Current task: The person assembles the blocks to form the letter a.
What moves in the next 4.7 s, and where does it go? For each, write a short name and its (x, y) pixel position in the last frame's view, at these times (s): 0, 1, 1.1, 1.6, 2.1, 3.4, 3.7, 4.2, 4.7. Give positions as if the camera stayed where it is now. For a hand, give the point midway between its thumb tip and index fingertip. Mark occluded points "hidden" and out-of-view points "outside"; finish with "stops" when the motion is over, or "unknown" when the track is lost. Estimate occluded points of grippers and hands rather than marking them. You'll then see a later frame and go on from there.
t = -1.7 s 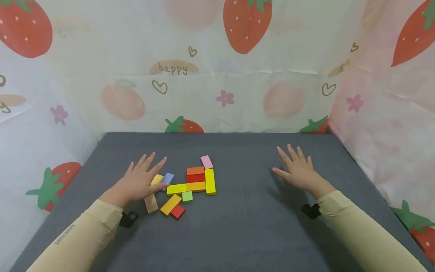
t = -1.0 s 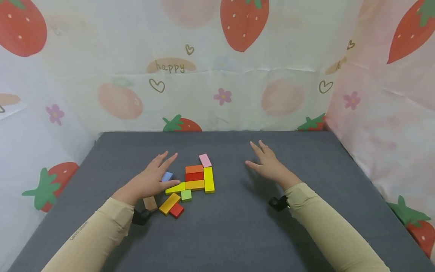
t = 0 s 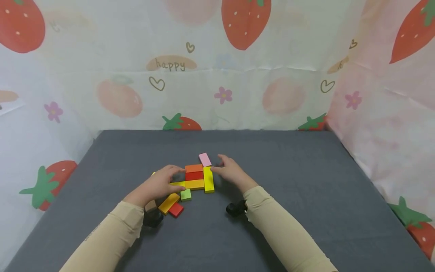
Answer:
long yellow block: (209, 179) (209, 179) (208, 179) (211, 179) (211, 178) (210, 179) (212, 180) (223, 171) (236, 166)
small green block: (186, 195) (186, 195) (186, 195) (186, 196) (186, 198) (187, 199) (189, 199) (199, 199) (209, 191)
left hand: (186, 177) (186, 187) (186, 189) (188, 190) (188, 194) (192, 196) (194, 196) (203, 195) (212, 187)
right hand: (212, 160) (206, 173) (206, 172) (208, 173) (209, 175) (209, 176) (211, 176) (221, 169) (233, 165)

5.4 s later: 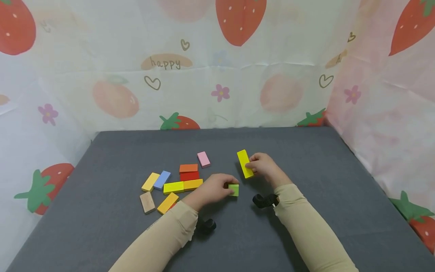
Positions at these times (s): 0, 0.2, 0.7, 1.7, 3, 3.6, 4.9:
long yellow block: (245, 164) (247, 164) (252, 165) (253, 167) (250, 176) (250, 179) (250, 179)
small green block: (233, 190) (240, 190) (250, 192) (251, 191) (253, 196) stops
left hand: (233, 184) (238, 185) (246, 187) (246, 188) (245, 193) stops
right hand: (243, 162) (245, 163) (249, 163) (249, 166) (248, 174) (249, 178) (249, 180)

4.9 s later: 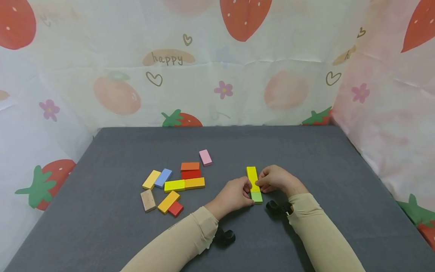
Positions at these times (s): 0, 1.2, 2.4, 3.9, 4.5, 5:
left hand: (248, 192) (247, 192) (194, 177) (192, 181) (194, 182) (195, 183)

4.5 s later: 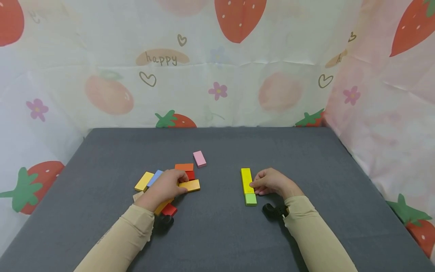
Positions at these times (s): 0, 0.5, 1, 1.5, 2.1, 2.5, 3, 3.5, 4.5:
golden yellow rectangular block: (190, 186) (190, 186) (191, 188) (194, 185) (209, 181) (218, 179) (226, 177) (228, 172) (232, 171)
left hand: (188, 184) (189, 184) (190, 186) (194, 184) (207, 179) (215, 177) (223, 174) (225, 168) (228, 166)

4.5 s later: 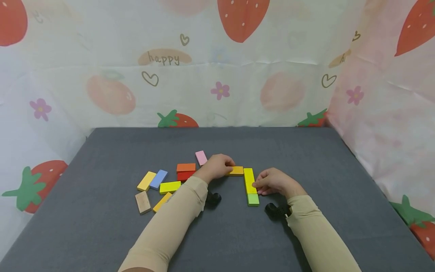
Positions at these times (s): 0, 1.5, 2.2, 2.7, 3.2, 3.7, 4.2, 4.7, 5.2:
orange rectangular block: (186, 167) (186, 167) (186, 167) (186, 167) (186, 167) (186, 167) (186, 167) (192, 165) (201, 167)
left hand: (230, 166) (213, 160) (192, 158) (184, 163) (183, 166) (183, 166) (185, 165) (189, 163) (199, 164)

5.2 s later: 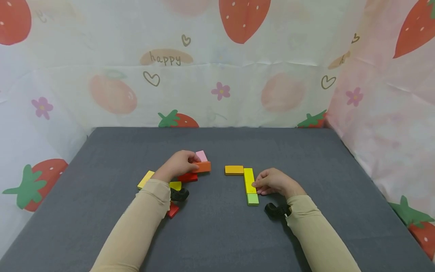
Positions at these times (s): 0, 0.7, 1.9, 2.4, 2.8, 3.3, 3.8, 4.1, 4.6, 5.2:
orange rectangular block: (201, 167) (211, 169) (216, 170) stops
left hand: (199, 164) (208, 165) (211, 167) (211, 166) (209, 165) (203, 157) (200, 152) (199, 153) (201, 156) (203, 154)

